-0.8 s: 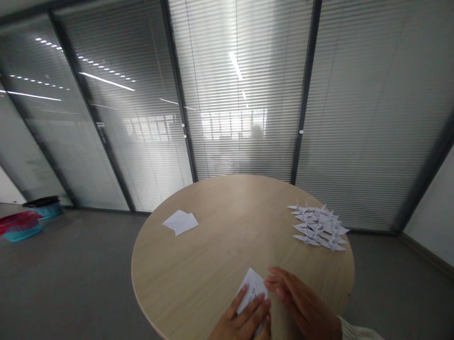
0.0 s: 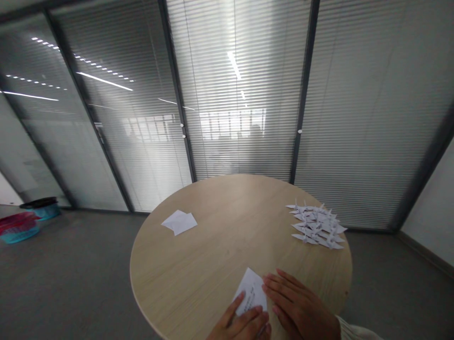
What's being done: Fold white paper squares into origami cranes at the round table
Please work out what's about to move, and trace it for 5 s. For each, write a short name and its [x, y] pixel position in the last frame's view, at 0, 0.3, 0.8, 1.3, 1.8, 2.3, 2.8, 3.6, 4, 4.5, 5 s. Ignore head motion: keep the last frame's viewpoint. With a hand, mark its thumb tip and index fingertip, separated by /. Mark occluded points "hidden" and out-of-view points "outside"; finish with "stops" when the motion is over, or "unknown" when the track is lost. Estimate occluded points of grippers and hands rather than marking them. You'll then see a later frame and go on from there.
partly folded white paper with printed text: [251, 294] [250, 295] [251, 296] [252, 299] [251, 302] [253, 304] [255, 301] [257, 304] [254, 302] stops
right hand: [278, 309]/[263, 292] [279, 319]/[266, 307] [278, 324]/[267, 309] outside/[268, 323] outside/[270, 326] outside/[271, 327] outside/[268, 323] outside/[263, 335] outside/[264, 339] outside/[264, 338] outside/[263, 339]

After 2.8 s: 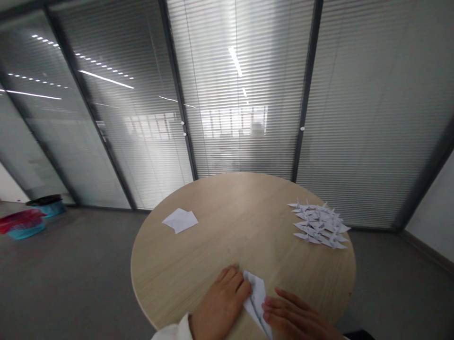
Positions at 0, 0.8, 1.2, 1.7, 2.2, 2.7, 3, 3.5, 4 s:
right hand: outside/[269, 322] outside/[264, 335] outside/[265, 339] outside/[265, 338] outside/[264, 338] outside/[264, 338] outside/[263, 339] stops

